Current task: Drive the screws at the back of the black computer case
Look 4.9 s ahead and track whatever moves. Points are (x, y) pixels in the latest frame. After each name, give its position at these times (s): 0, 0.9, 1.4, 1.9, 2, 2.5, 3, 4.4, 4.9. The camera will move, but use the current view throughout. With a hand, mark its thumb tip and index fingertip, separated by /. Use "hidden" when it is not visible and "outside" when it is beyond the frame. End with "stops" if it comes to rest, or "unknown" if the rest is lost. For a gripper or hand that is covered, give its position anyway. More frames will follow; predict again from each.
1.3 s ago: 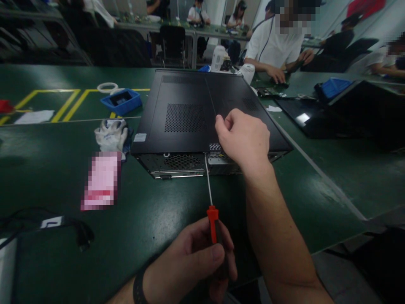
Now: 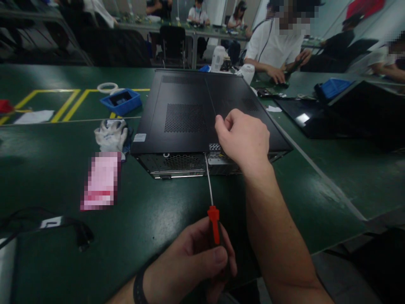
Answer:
left hand: (224, 254)/(231, 250) (225, 246)/(229, 249) (221, 244)/(236, 246) (223, 239)/(226, 246) (221, 238)/(230, 246) (223, 243)/(231, 247) (225, 249)/(229, 248) (224, 248)/(237, 247) (223, 244)/(234, 246)

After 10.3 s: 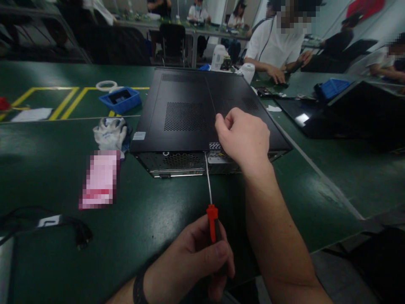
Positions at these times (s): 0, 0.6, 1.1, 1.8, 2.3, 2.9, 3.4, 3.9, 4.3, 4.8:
left hand: (226, 246)/(224, 247) (223, 239)/(233, 249) (228, 242)/(227, 246) (226, 245)/(234, 245) (228, 243)/(227, 244) (227, 241)/(232, 246) (224, 238)/(233, 242) (226, 238)/(229, 245) (228, 240)/(226, 245) (226, 244)/(232, 244)

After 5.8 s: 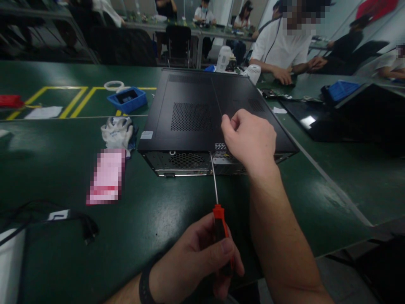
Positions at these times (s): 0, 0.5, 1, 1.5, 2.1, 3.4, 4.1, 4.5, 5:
red and black screwdriver: (219, 214) (219, 214) (218, 214) (218, 214) (209, 205) (201, 198) (200, 237) (207, 240) (207, 240)
left hand: (232, 240)/(231, 243) (232, 240)/(231, 247) (229, 237)/(242, 243) (236, 241)/(232, 244) (231, 225)/(225, 229) (216, 215)/(214, 221) (206, 260)/(197, 244) (190, 214)/(173, 197) (155, 143)/(149, 139)
right hand: (226, 117)/(231, 129) (226, 117)/(230, 129) (227, 117)/(230, 128) (226, 117)/(231, 130) (239, 137)/(237, 153) (211, 186)/(212, 196) (206, 226)/(206, 224) (232, 212)/(230, 206) (286, 146)/(286, 144)

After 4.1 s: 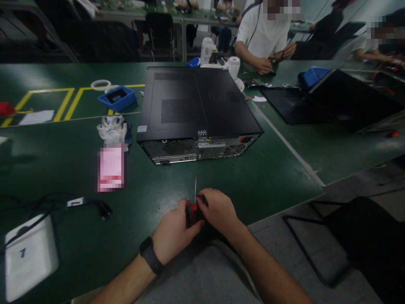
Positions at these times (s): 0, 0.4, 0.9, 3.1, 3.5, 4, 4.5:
black computer case: (195, 112) (195, 112) (198, 116) (277, 115) (278, 114) stops
left hand: (200, 220)/(193, 211) (184, 187)/(169, 177) (150, 135)/(145, 132) (276, 133)/(267, 114) (282, 139)/(279, 121) (282, 139)/(278, 128) (282, 140)/(281, 125)
right hand: (199, 198)/(199, 198) (216, 183)/(216, 180) (254, 129)/(258, 128) (337, 124)/(345, 114) (316, 142)/(325, 120) (321, 139)/(325, 123) (321, 141)/(330, 124)

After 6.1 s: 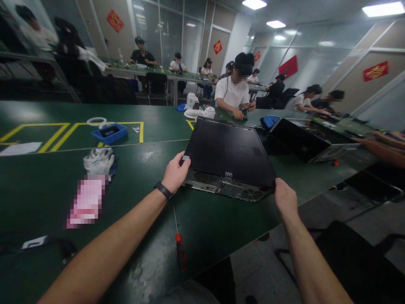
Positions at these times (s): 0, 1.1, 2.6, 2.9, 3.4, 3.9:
black computer case: (227, 159) (170, 155) (171, 151) (171, 151) (171, 151) (170, 154)
right hand: (276, 179)/(271, 179) (222, 161)/(220, 160) (224, 154)/(220, 163) (224, 154)/(217, 162) (224, 155)/(219, 165) (228, 160)/(224, 173)

